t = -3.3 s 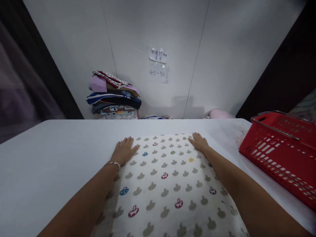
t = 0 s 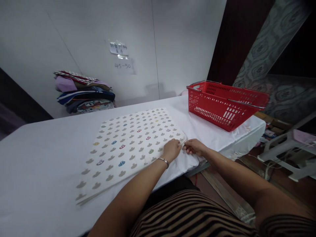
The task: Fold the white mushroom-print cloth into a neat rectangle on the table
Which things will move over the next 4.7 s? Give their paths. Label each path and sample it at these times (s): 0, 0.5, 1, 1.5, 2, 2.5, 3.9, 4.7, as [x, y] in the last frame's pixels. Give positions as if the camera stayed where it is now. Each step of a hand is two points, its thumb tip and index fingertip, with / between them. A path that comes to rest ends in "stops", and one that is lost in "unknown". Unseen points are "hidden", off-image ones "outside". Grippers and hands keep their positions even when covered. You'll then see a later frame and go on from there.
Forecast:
left hand: [180, 145]/[179, 145] [180, 145]/[179, 144] [178, 141]/[178, 146] [180, 142]/[180, 146] [180, 141]/[180, 146] [176, 135]/[177, 135] [180, 140]/[183, 142] [181, 145]/[182, 144]
right hand: [184, 143]/[184, 146] [184, 141]/[185, 142] [184, 140]/[185, 142] [183, 139]/[184, 141] stops

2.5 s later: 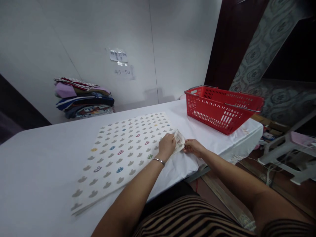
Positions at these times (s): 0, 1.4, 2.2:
left hand: [175, 140]/[176, 140] [179, 145]/[182, 147] [180, 149]/[181, 148]

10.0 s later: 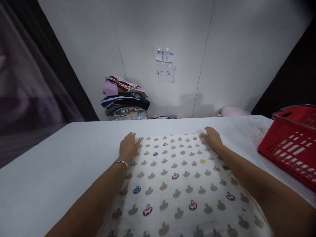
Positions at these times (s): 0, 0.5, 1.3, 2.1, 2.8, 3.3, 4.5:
white mushroom-print cloth: [175, 174] [176, 174] [179, 195] [183, 210] [187, 217] outside [173, 167]
left hand: [139, 140]/[135, 134] [141, 151]/[137, 142] outside outside outside outside [127, 146]/[126, 149]
right hand: [203, 134]/[204, 129] [200, 143]/[200, 136] outside/[256, 218] outside unknown

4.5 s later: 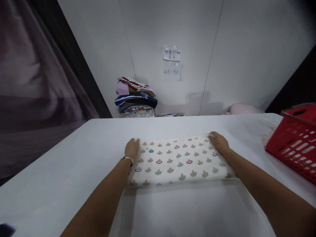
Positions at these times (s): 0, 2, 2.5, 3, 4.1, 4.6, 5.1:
white mushroom-print cloth: [179, 160] [161, 187] [168, 186] [162, 190] outside outside [145, 202]
left hand: [138, 140]/[138, 142] [101, 161]/[89, 161] unknown
right hand: [212, 137]/[210, 133] [226, 202]/[219, 183] [193, 171]/[191, 165] [198, 203]/[195, 196] outside [169, 174]/[164, 175] [181, 148]/[179, 145]

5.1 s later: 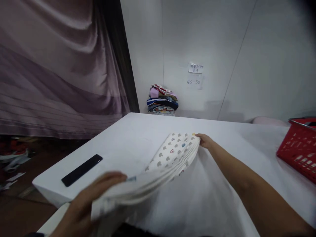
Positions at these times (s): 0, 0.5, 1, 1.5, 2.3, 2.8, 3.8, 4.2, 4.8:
white mushroom-print cloth: [165, 166] [192, 123] [192, 153] [192, 155] [194, 154] [193, 154] [192, 154] [192, 154] [189, 154]
right hand: [195, 136]/[194, 134] [247, 122]/[248, 117] [243, 167]/[244, 159] [220, 167]/[216, 166] [211, 166]/[209, 168] [211, 167]/[206, 166] [212, 170]/[207, 169] [211, 170]/[206, 167] [216, 171]/[210, 169]

